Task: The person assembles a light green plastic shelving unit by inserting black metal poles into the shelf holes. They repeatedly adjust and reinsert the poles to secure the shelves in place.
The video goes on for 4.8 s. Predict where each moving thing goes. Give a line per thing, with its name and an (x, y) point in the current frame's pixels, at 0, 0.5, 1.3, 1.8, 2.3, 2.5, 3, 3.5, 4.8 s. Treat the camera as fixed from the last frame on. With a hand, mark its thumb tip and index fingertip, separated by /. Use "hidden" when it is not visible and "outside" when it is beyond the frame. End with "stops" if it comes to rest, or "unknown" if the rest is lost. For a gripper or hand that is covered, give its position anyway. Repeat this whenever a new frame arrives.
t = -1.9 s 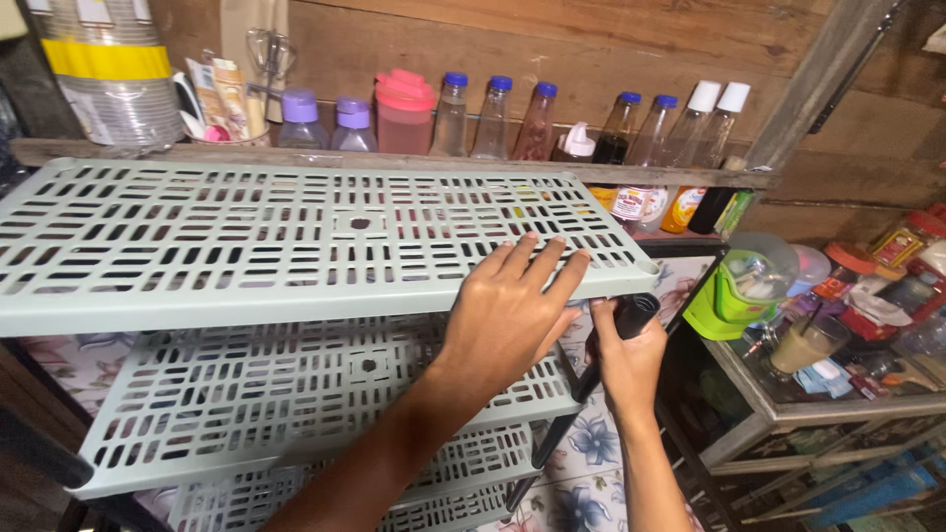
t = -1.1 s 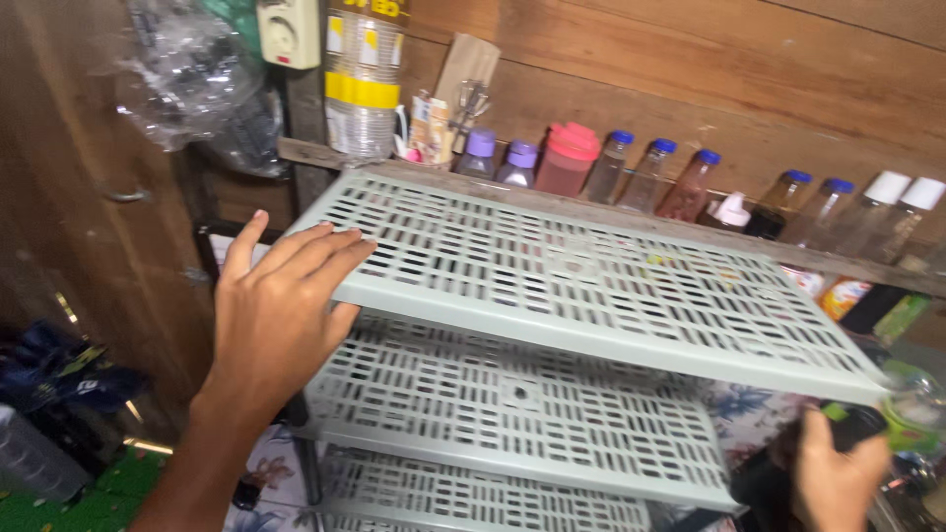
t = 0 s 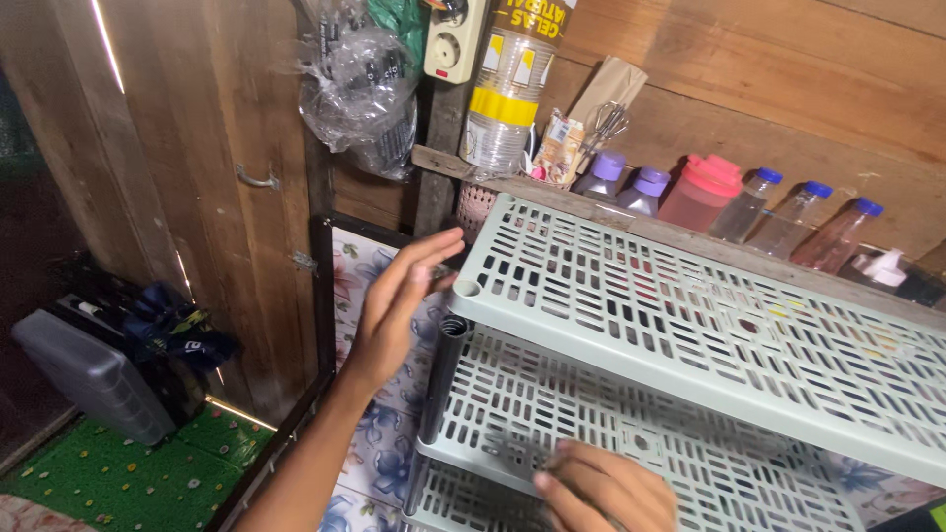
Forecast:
left hand: (419, 267)/(450, 238) (479, 244)/(504, 189) (504, 234)/(506, 225) (507, 236)/(516, 233) (502, 230)/(508, 235) (499, 230)/(505, 232) (499, 232)/(499, 226) (496, 234)/(494, 220) (477, 223)/(480, 195)
right hand: (530, 481)/(533, 466) (525, 337)/(524, 335) (519, 305)/(519, 299) (516, 302)/(515, 295) (517, 296)/(516, 288) (516, 291)/(516, 281) (517, 290)/(518, 278) (523, 289)/(523, 277) (538, 300)/(539, 283)

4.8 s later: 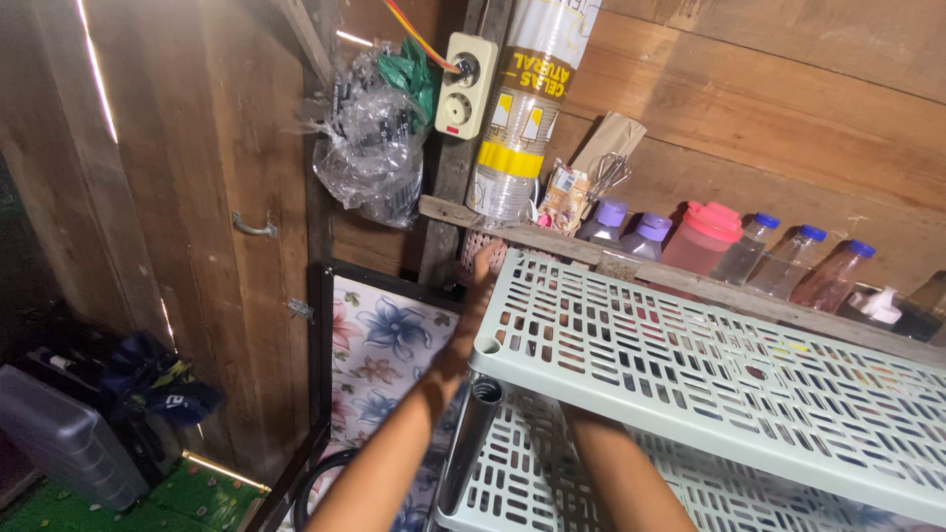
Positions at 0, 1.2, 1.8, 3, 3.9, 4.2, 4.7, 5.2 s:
light green perforated shelf panel: (754, 372) (761, 376) (754, 377) (720, 373) (718, 362) stops
left hand: (496, 267)/(495, 239) (526, 277)/(525, 266) (531, 280)/(535, 264) (847, 387)/(808, 342) outside outside outside outside
right hand: (551, 340)/(549, 322) (548, 268)/(548, 234) (760, 337)/(729, 308) outside outside/(915, 420) (937, 443)/(901, 406) (913, 440)/(887, 402) (911, 454)/(891, 412)

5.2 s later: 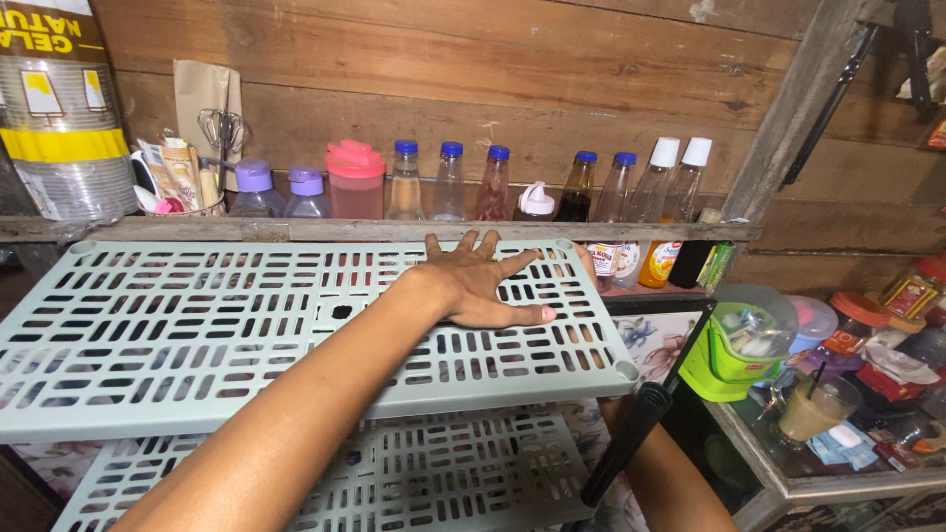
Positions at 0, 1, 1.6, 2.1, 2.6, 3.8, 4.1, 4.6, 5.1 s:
light green perforated shelf panel: (340, 313) (346, 314) (352, 315) (363, 316) (373, 315) (349, 333) (347, 340) (337, 331) (352, 341)
left hand: (552, 324)/(532, 253) (547, 329)/(534, 257) (545, 328)/(528, 259) (462, 317)/(442, 252) (207, 296)/(175, 250) (222, 341)/(143, 243) (294, 360)/(255, 248) (349, 342)/(326, 242) (254, 311)/(212, 250)
right hand: (535, 330)/(532, 297) (542, 352)/(541, 308) (565, 264)/(559, 238) (511, 269)/(528, 246) (511, 287)/(529, 247) (482, 305)/(512, 236) (421, 323)/(430, 241) (342, 309)/(342, 243) (473, 268)/(491, 244)

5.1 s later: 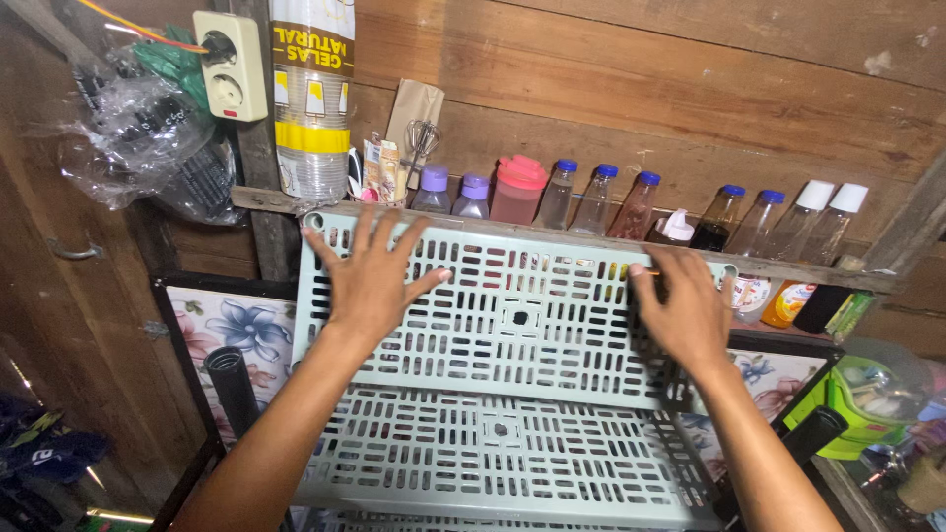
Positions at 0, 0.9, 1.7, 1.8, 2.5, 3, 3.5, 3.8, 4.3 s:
light green perforated shelf panel: (519, 316) (517, 316) (514, 313) (514, 309) (517, 307) (528, 229) (68, 204) outside outside
left hand: (446, 276)/(419, 220) (371, 316)/(314, 275) (451, 228)/(435, 221) (489, 231)/(473, 221) (567, 255)/(550, 236) (584, 146)/(568, 99) outside unknown
right hand: (637, 271)/(651, 251) (671, 330)/(706, 303) (686, 384)/(731, 392) (662, 386)/(699, 390) (544, 391)/(531, 376) (550, 363)/(544, 318) (240, 424)/(330, 283) outside/(4, 367) outside

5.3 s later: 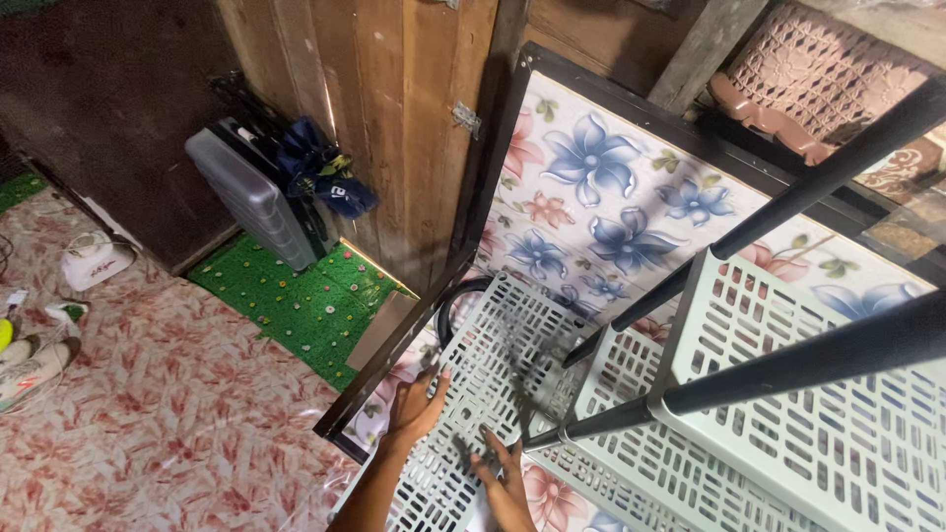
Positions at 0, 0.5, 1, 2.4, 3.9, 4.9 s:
light green perforated shelf panel: (470, 411) (477, 413) (480, 415) (479, 410) (596, 440) (596, 440)
left hand: (447, 372)/(436, 367) (463, 371)/(451, 360) (462, 377)/(450, 367) (497, 423)/(477, 371) outside/(916, 478) (877, 461)/(862, 386)
right hand: (474, 457)/(488, 429) (483, 454)/(510, 431) (477, 457)/(504, 432) (492, 470)/(503, 437) outside outside

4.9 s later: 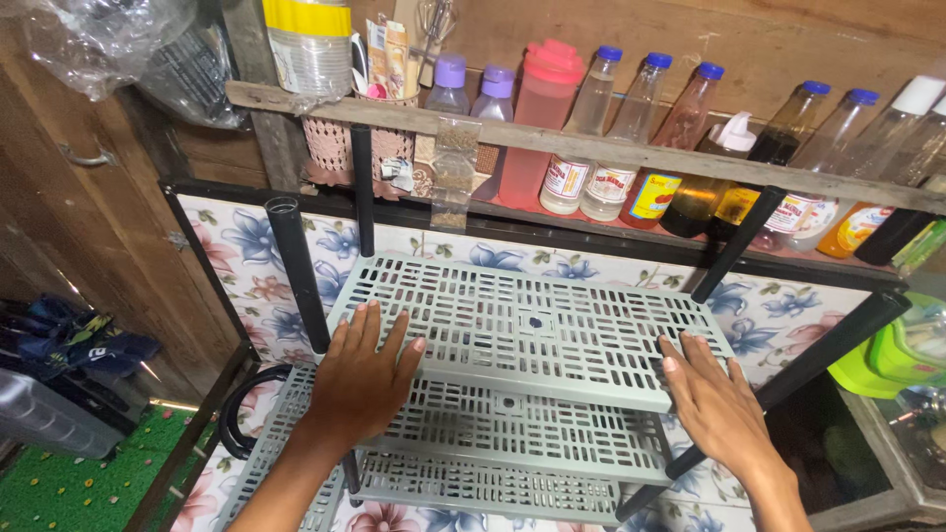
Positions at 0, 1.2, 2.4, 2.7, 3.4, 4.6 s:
black pole: (828, 350) (828, 350) (828, 350) (828, 350) (828, 350) (896, 379)
left hand: (414, 357)/(401, 316) (422, 304)/(405, 274) (452, 316)/(423, 273) (534, 352)/(515, 304) (672, 431)/(656, 363) (787, 455)/(761, 405)
right hand: (670, 368)/(670, 341) (662, 376)/(664, 348) (587, 343)/(603, 306) (547, 375)/(545, 334) (695, 429)/(696, 406) (896, 312)/(882, 351)

